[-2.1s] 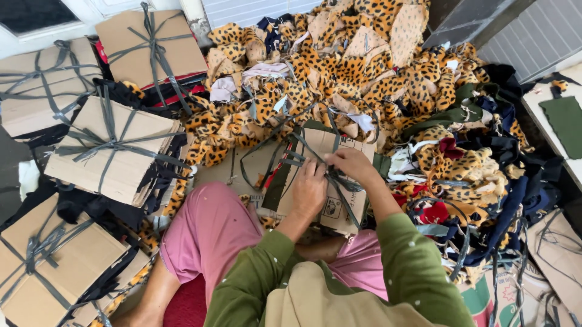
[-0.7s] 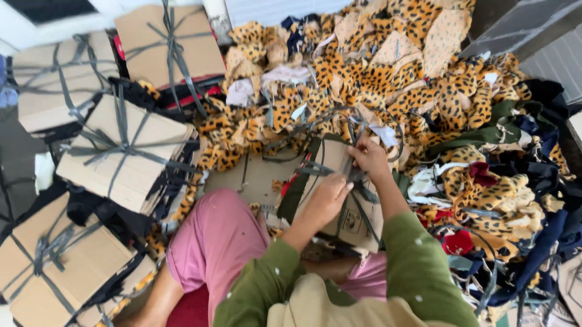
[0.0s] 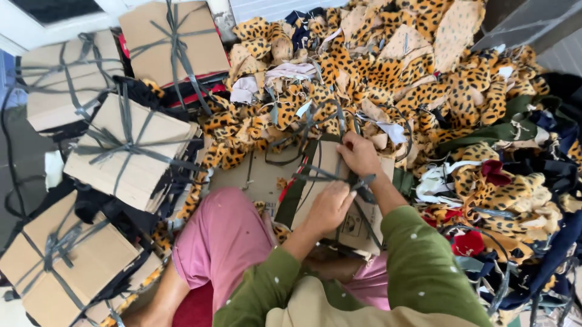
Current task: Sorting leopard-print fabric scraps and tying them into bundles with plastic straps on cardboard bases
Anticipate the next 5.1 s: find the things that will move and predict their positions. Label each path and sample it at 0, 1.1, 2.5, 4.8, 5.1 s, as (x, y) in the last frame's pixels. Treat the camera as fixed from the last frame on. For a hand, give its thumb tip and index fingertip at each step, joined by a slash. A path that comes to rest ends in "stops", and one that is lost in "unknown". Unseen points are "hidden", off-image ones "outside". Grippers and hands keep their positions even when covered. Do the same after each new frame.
cardboard-covered bundle of green and leopard fabric: (338, 195) (338, 195) (338, 195) (302, 204) (315, 197)
gray plastic tying strap: (353, 180) (312, 201) (350, 182) (292, 203) (306, 188)
left hand: (356, 194)/(348, 196) (346, 211)/(340, 213) (357, 204)/(353, 205) (257, 187)/(250, 183) (263, 176)/(261, 181)
right hand: (337, 145)/(345, 142) (306, 207)/(306, 203) (322, 132)/(333, 135) (347, 206)/(348, 206) (315, 257)/(318, 243)

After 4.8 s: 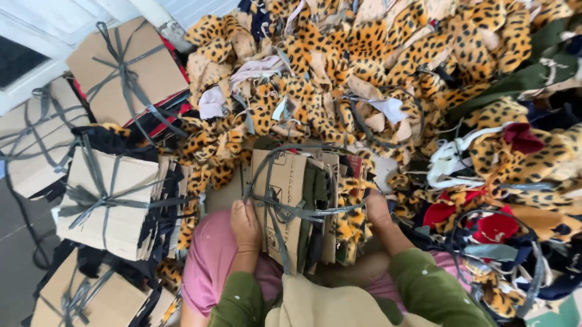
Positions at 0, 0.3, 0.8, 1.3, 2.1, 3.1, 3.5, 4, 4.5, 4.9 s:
cardboard-covered bundle of green and leopard fabric: (307, 209) (316, 203) (328, 204) (351, 209) (343, 228) (365, 214) (363, 214) (354, 209) (333, 233) (330, 248)
gray plastic tying strap: (296, 211) (301, 200) (296, 172) (319, 186) (324, 180) (359, 196) (362, 180) (350, 164) (335, 182) (328, 195)
left hand: (251, 206)/(244, 202) (251, 197)/(252, 201) (293, 176)/(291, 182) (332, 177)/(328, 182) (349, 202)/(342, 202) (365, 182)/(360, 186) (366, 179)/(360, 174) (348, 177)/(348, 179) (328, 188)/(331, 188) (324, 208)/(325, 199)
right hand: (359, 198)/(360, 198) (329, 264)/(331, 248) (320, 279)/(322, 273) outside (305, 150)/(291, 144) (351, 277)/(353, 266) (309, 279)/(312, 257) (399, 191)/(396, 184) (360, 210)/(372, 189) (333, 206)/(333, 198)

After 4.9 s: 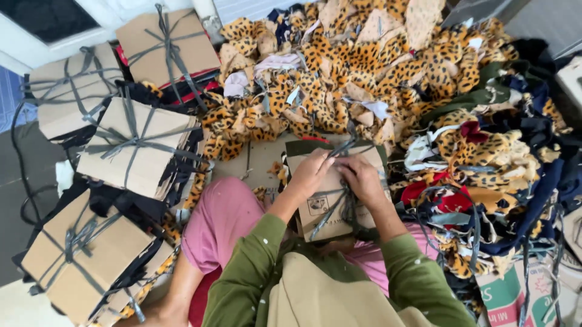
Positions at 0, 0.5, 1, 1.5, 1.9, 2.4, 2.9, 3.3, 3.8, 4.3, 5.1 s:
cardboard-covered bundle of green and leopard fabric: (336, 193) (322, 192) (322, 192) (322, 192) (322, 192) (322, 192) (322, 192) (322, 192) (322, 192) (329, 171) (318, 180)
gray plastic tying strap: (336, 154) (357, 169) (329, 198) (327, 164) (315, 169) (322, 165) (322, 169) (326, 173) (344, 156) (355, 159) (332, 172)
left hand: (335, 159)/(334, 157) (352, 177)/(349, 175) (323, 181)/(320, 179) (323, 167)/(320, 164) (330, 175)/(323, 176) (321, 165)/(323, 171) (323, 171)/(328, 167) (322, 175)/(328, 170) (338, 175)/(339, 175) (340, 184)/(340, 184) (332, 179)/(332, 187)
right hand: (339, 167)/(339, 161) (366, 154)/(357, 162) (331, 212)/(328, 217) (331, 153)/(333, 160) (306, 167)/(308, 167) (335, 183)/(329, 163) (330, 173)/(326, 165) (325, 161)/(335, 172) (349, 140)/(354, 141) (368, 132)/(371, 134) (344, 183)/(337, 170)

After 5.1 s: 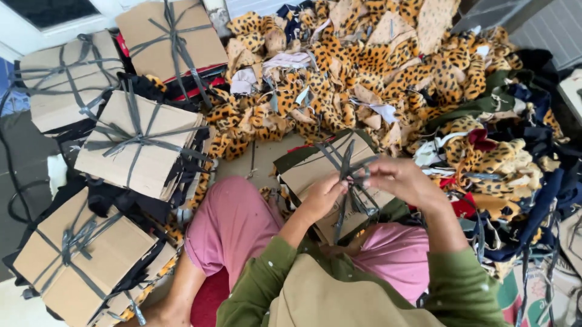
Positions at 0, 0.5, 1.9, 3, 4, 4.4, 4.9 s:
gray plastic tying strap: (348, 177) (335, 173) (341, 174) (326, 173) (333, 170) (339, 174) (343, 179)
left hand: (347, 184)/(346, 192) (341, 178)/(345, 187) (334, 177)/(331, 181) (325, 171)/(321, 172) (330, 175)/(330, 170) (334, 178)/(331, 179) (338, 187)/(333, 184)
right hand: (362, 190)/(356, 175) (334, 187)/(337, 185) (342, 170)/(347, 166) (330, 180)/(328, 171) (335, 166)/(334, 164) (341, 179)/(337, 174) (352, 169)/(348, 168)

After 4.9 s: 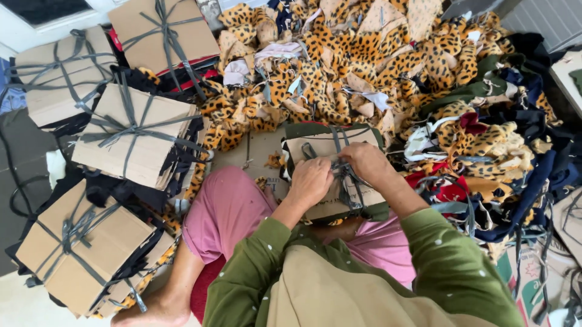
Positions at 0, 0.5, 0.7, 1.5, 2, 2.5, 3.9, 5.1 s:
cardboard-covered bundle of green and leopard fabric: (335, 173) (335, 178) (332, 178) (339, 169) (314, 165) (177, 206) (63, 212) hidden
gray plastic tying strap: (338, 167) (345, 171) (341, 167) (345, 161) (323, 157) (194, 199) (53, 214) hidden
left hand: (332, 174)/(328, 172) (334, 186)/(327, 185) (322, 188)/(317, 186) (287, 170)/(288, 166) (258, 175)/(266, 170) (129, 269)/(146, 242) (239, 227)/(223, 218) (400, 210)/(395, 203)
right hand: (346, 157)/(343, 156) (363, 146)/(365, 147) (362, 151)/(363, 144) (380, 171)/(376, 169) (350, 171)/(355, 161) (206, 208)/(209, 159) (273, 198)/(272, 177) (408, 217)/(408, 212)

